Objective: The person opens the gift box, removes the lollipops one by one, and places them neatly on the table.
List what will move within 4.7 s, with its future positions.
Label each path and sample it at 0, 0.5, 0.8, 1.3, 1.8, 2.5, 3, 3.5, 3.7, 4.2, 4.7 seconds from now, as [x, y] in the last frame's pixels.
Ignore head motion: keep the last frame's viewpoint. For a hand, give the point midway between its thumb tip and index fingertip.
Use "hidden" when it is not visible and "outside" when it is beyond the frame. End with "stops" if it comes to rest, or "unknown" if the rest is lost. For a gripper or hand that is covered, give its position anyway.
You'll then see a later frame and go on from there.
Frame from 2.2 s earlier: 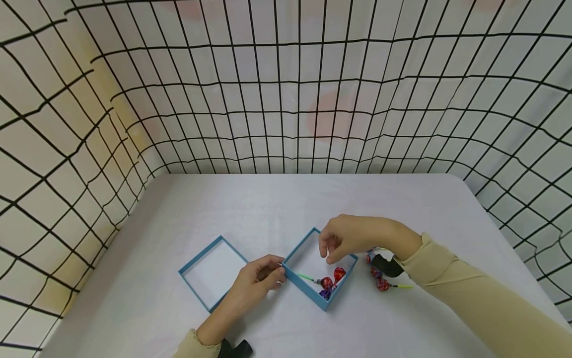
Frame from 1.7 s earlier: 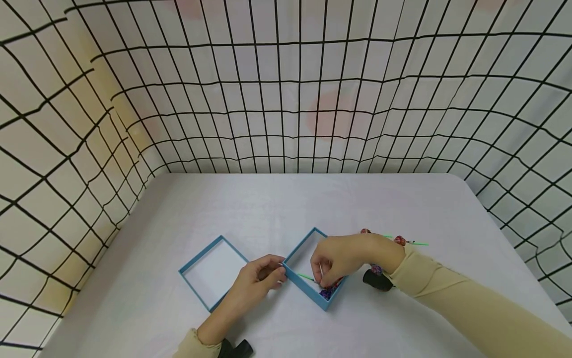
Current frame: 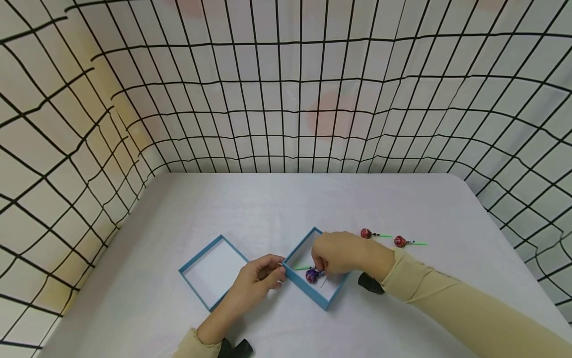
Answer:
purple lollipop with white stick: [312, 275] [312, 276] [313, 278] [312, 277] [309, 270] [317, 259] [337, 252] [364, 246] [372, 246] [396, 246] [407, 253]
right hand: [329, 272] [329, 276] [330, 275] [329, 277] [327, 271] [337, 261] [357, 255] [381, 252] [389, 251] [410, 252] [420, 256]

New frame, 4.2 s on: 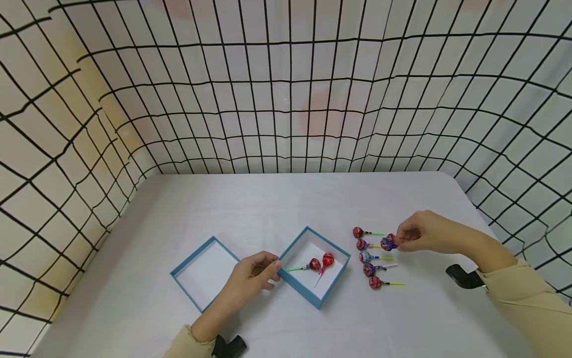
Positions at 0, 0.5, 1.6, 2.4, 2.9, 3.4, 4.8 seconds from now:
purple lollipop with white stick: [387, 244] [398, 250] stops
right hand: [401, 249] [411, 254] [411, 256] [393, 242] [351, 244] [318, 259] [306, 266]

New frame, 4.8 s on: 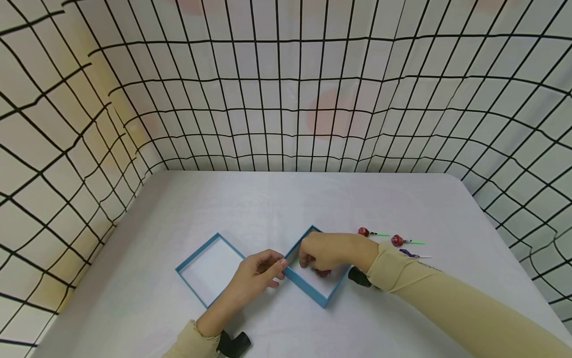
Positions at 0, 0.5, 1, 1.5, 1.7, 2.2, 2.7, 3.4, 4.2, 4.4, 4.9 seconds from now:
dark red lollipop with green stick: [322, 272] [317, 277] [306, 274] [303, 273] [304, 273] [314, 259] [352, 249] [388, 254] [408, 268] stops
right hand: [311, 265] [320, 266] [317, 271] [316, 271] [318, 269] [332, 258] [369, 250] [402, 255] [422, 268] stops

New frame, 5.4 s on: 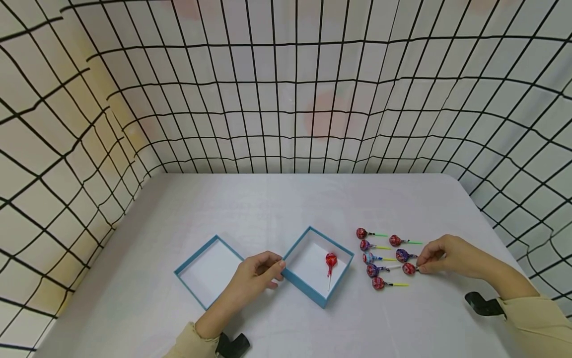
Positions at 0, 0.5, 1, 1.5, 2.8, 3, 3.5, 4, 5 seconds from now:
bright red lollipop with white stick: [332, 261] [332, 261] [332, 261] [332, 261] [332, 261] [332, 261] [332, 261] [322, 265] [305, 257]
right hand: [422, 269] [422, 269] [421, 267] [422, 268] [356, 254] [345, 257] [330, 265] [329, 267] [326, 280]

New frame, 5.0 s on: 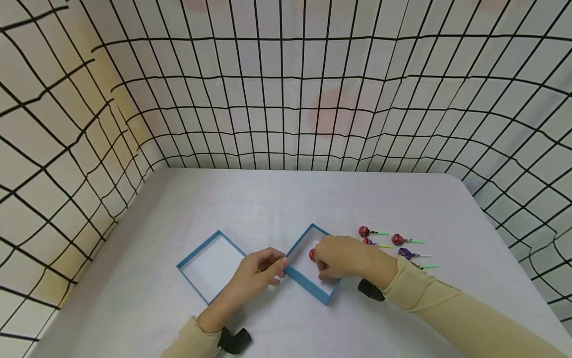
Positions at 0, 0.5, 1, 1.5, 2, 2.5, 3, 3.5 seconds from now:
bright red lollipop with white stick: [313, 255] [309, 259] [307, 263] [308, 255] [336, 246] [383, 255] [411, 271] [416, 282]
right hand: [329, 278] [326, 266] [325, 265] [326, 258] [353, 251] [397, 260] [425, 277] [430, 284]

